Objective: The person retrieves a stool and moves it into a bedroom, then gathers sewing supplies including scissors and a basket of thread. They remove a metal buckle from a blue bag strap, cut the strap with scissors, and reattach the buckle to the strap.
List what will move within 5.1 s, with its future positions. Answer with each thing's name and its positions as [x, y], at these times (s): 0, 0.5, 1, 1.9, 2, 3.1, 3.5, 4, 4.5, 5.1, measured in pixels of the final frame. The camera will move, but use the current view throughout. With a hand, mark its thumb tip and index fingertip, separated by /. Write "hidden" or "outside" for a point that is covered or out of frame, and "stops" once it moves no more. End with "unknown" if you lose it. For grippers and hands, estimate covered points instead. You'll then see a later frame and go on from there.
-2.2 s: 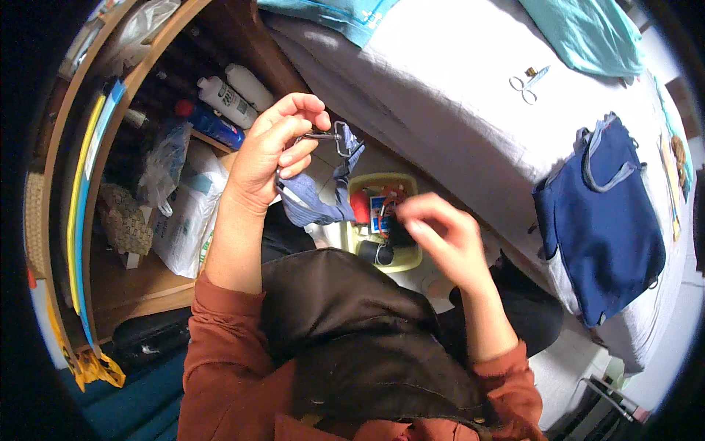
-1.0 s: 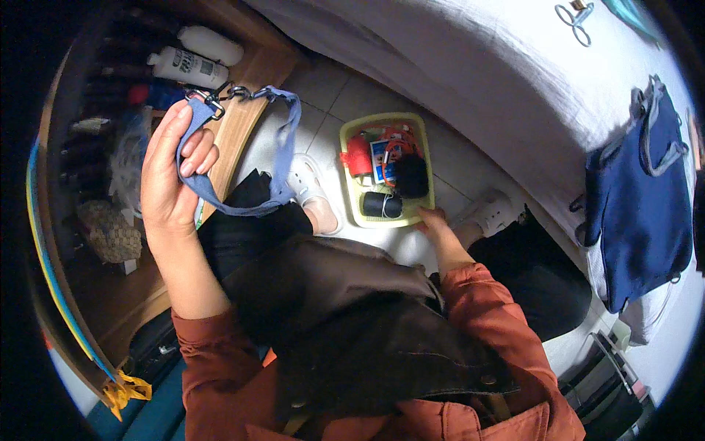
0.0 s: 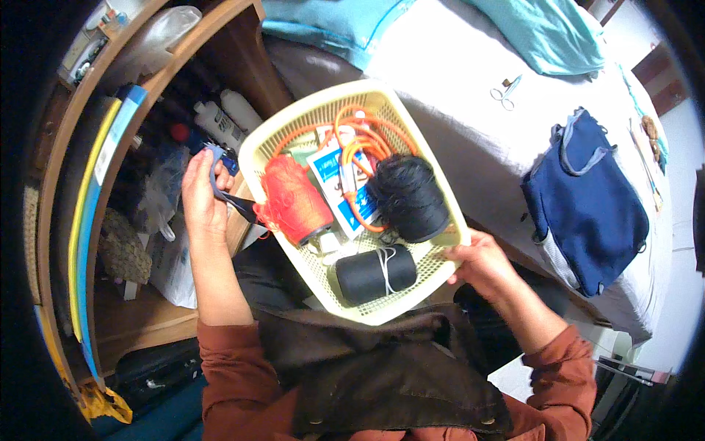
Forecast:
blue bag strap: [229, 198] [271, 222] [379, 255] [492, 235] [491, 234] [520, 255] [519, 266] [519, 271] [518, 262] [515, 243]
yellow plastic basket of thread: [352, 202] [443, 24] [427, 45] stops
metal swivel clasp: hidden hidden hidden [527, 249] [524, 246] [534, 227] [543, 223] [544, 222] [538, 226] [530, 226]
metal swivel clasp: [218, 152] [266, 155] [416, 199] [515, 219] [511, 216] [534, 210] [536, 207] [530, 199] [534, 209] [528, 212]
left hand: [208, 151]/[214, 151] [254, 148]/[262, 144] [396, 209]/[412, 196] [512, 207]/[513, 197] [509, 202]/[511, 194] [528, 190]/[532, 206] [534, 211]/[532, 202] [522, 198]/[527, 200] [528, 210]/[525, 206] [527, 208]/[519, 210]
right hand: [448, 250]/[439, 233] [513, 84]/[503, 89] [422, 216]/[410, 194] [539, 232]/[511, 225] [534, 235]/[508, 224] [538, 231]/[529, 211] [550, 224]/[534, 210] [554, 221]/[535, 215] [542, 225]/[530, 221] [529, 238]/[534, 229]

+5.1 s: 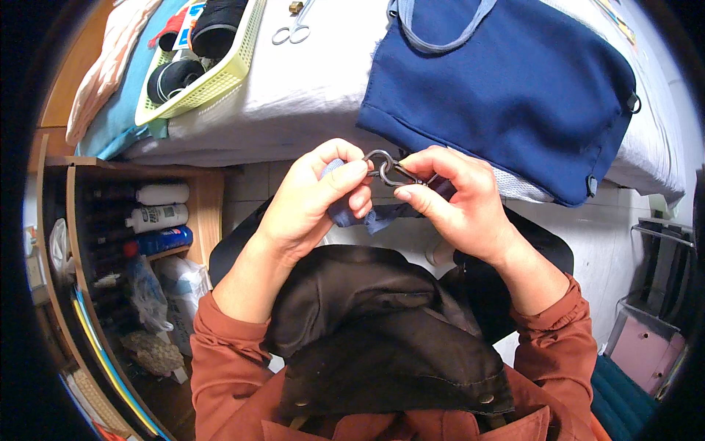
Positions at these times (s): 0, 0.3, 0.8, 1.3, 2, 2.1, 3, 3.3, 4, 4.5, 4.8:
blue bag strap: [374, 216] [376, 217] [376, 228] [413, 238] [389, 197] [385, 197] [359, 209] [350, 209] [368, 208] [353, 208] [354, 216]
metal swivel clasp: [397, 174] [396, 176] [396, 176] [442, 129] [446, 132] [444, 134] [403, 154] [368, 184] [389, 166] [364, 176] [352, 185]
metal swivel clasp: [374, 162] [376, 162] [375, 164] [397, 206] hidden hidden hidden hidden hidden hidden hidden
left hand: [363, 162]/[363, 167] [363, 162]/[366, 168] [356, 156]/[363, 168] [389, 204]/[383, 210] [386, 215]/[392, 213] [381, 216]/[387, 214] [366, 209]/[376, 205] [363, 212]/[366, 201] [358, 227]/[375, 191] [350, 204]/[357, 208] [360, 209]/[362, 211]
right hand: [403, 192]/[408, 174] [401, 193]/[409, 176] [404, 194]/[416, 181] [440, 142]/[425, 139] [461, 120]/[439, 124] [456, 124]/[439, 130] [401, 177]/[419, 128] [386, 211]/[387, 185] [407, 167]/[399, 176] [386, 199]/[397, 186] [374, 213]/[379, 216]

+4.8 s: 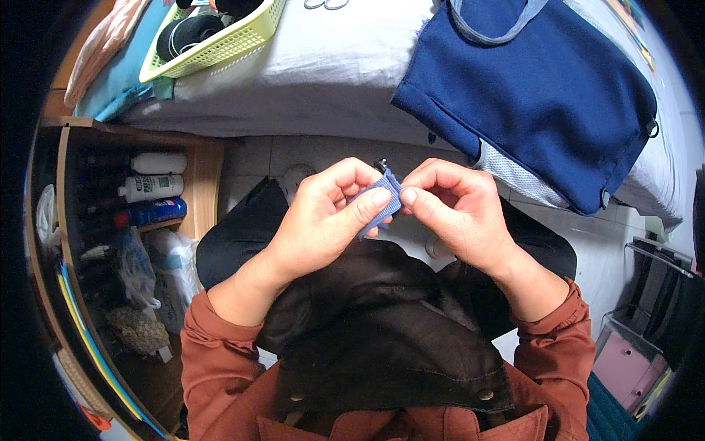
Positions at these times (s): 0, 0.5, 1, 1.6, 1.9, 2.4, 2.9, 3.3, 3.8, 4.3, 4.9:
blue bag strap: [380, 198] [379, 197] [335, 212] [252, 161] [260, 155] [256, 195] [288, 173] [306, 181] [304, 186] [298, 177] [316, 183]
silver scissors: [326, 3] [326, 3] [326, 3] outside outside [399, 35] [403, 101] [398, 100] [384, 108] [395, 101] [430, 79]
metal swivel clasp: [382, 165] [393, 163] hidden hidden hidden hidden hidden [406, 210] [394, 204] [400, 194] [389, 164]
left hand: [389, 192]/[388, 194] [388, 200]/[382, 196] [335, 205]/[334, 204] [241, 135]/[257, 139] [250, 141]/[267, 137] [218, 155]/[249, 139] [251, 144]/[286, 157] [285, 137]/[329, 145] [295, 143]/[319, 163] [280, 147]/[295, 172] [313, 190]/[304, 188]
right hand: [404, 197]/[407, 201] [410, 198]/[415, 199] [363, 170]/[365, 178] outside/[361, 7] [394, 11]/[406, 14] [394, 104]/[392, 83] [341, 190]/[346, 146] [363, 157]/[364, 143] [347, 168]/[356, 151] [370, 145]/[367, 131] [376, 169]/[379, 128]

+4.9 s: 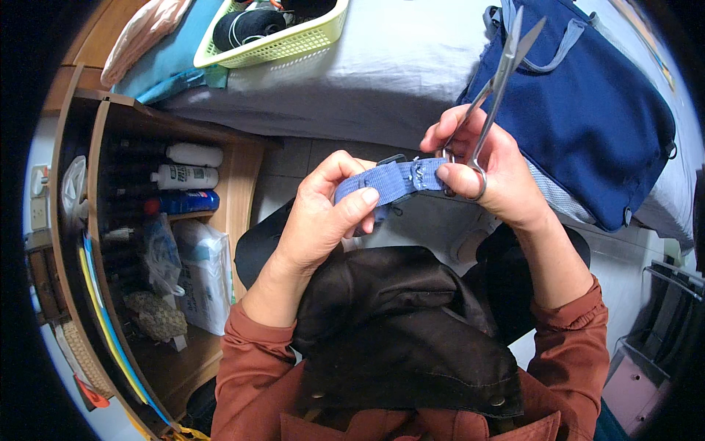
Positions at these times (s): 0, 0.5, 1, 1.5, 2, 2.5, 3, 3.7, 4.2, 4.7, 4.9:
blue bag strap: [380, 183] [373, 200] [355, 197] [352, 194] [382, 203] [371, 192] [380, 203] [379, 203] [346, 193] [367, 201] [365, 205]
silver scissors: [490, 99] [480, 119] [487, 136] [485, 131] [473, 112] [466, 130] [462, 125] [452, 123] [418, 210] [415, 212] [411, 211]
metal swivel clasp: [448, 171] [440, 182] [431, 193] [430, 195] [429, 198] [388, 169] [395, 174] [395, 173] [358, 163] [386, 162] [390, 169]
left hand: [377, 189]/[365, 187] [385, 205]/[384, 174] [372, 193]/[360, 176] [376, 194]/[351, 163] [390, 208]/[394, 209] [382, 196]/[385, 193] [399, 214]/[395, 199] [396, 203]/[397, 194] [351, 184]/[357, 175] [379, 197]/[383, 175] [379, 203]/[386, 184]
right hand: [440, 175]/[439, 138] [417, 206]/[430, 175] [411, 215]/[427, 185] [418, 199]/[428, 175] [424, 192]/[431, 161] [406, 199]/[423, 170] [411, 191]/[423, 172] [409, 201]/[416, 166] [431, 268]/[444, 246] [432, 263]/[443, 237] [435, 250]/[444, 215]

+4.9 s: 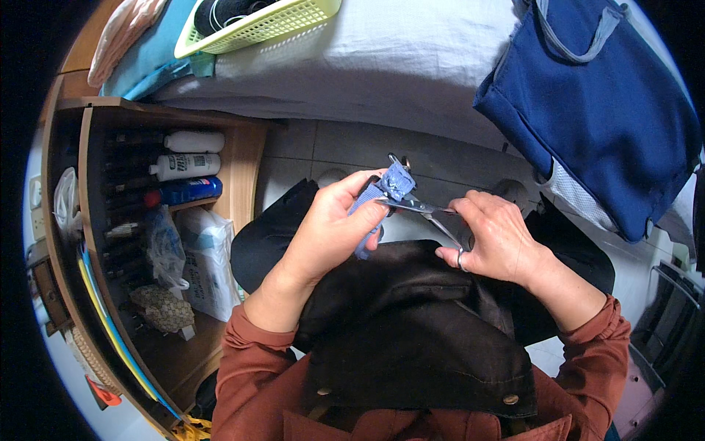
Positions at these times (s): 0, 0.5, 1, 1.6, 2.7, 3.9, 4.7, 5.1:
blue bag strap: [372, 203] [369, 198] [373, 207] [379, 212] [381, 222] [417, 225] [423, 242] [426, 254]
silver scissors: [424, 214] [424, 212] [426, 220] [424, 226] [422, 229] [480, 148] [493, 156] [472, 156]
metal swivel clasp: [401, 162] [393, 156] [402, 171] [405, 179] [391, 186] [389, 178] stops
left hand: [388, 202]/[397, 178] [386, 195]/[393, 182] [392, 213]/[398, 206] [397, 224]/[403, 217] [396, 235]/[412, 219] [416, 244]/[427, 216] [425, 242]/[426, 220] [419, 224]/[413, 218]
right hand: [448, 250]/[459, 212] [446, 265]/[467, 256] [451, 251]/[469, 236] [448, 259]/[467, 241] [447, 268]/[467, 254] [446, 218]/[451, 213] [433, 231]/[440, 207] [439, 230]/[428, 203]

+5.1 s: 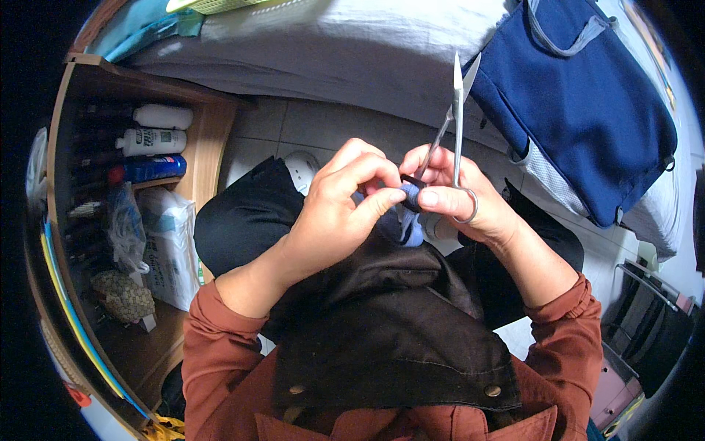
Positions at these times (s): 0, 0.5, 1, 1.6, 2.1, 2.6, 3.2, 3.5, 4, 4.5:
blue bag strap: [404, 223] [401, 193] [374, 181] [379, 207] [378, 192] [390, 216] [551, 181] [514, 165] [437, 127] [426, 211]
silver scissors: [454, 127] [462, 118] [501, 85] [577, 89] [674, 173] [686, 205] [664, 162] [685, 217] [678, 234] [687, 260]
metal swivel clasp: hidden hidden hidden [349, 212] [363, 201] [368, 217] [383, 216] [388, 216] hidden hidden
left hand: [397, 193]/[391, 186] [393, 178]/[393, 163] [354, 177]/[354, 189] [281, 130]/[297, 131] [164, 161]/[169, 148] [142, 177]/[146, 170] [516, 191]/[504, 207] [366, 167]/[360, 181] [240, 163]/[222, 156] [262, 128]/[254, 155]
right hand: [420, 196]/[407, 173] [434, 169]/[408, 150] [434, 134]/[424, 100] [538, 89]/[515, 66] [664, 172]/[646, 116] [690, 207]/[682, 148] [644, 177]/[621, 107] [693, 219]/[688, 178] [681, 224]/[680, 209] [687, 270]/[693, 233]

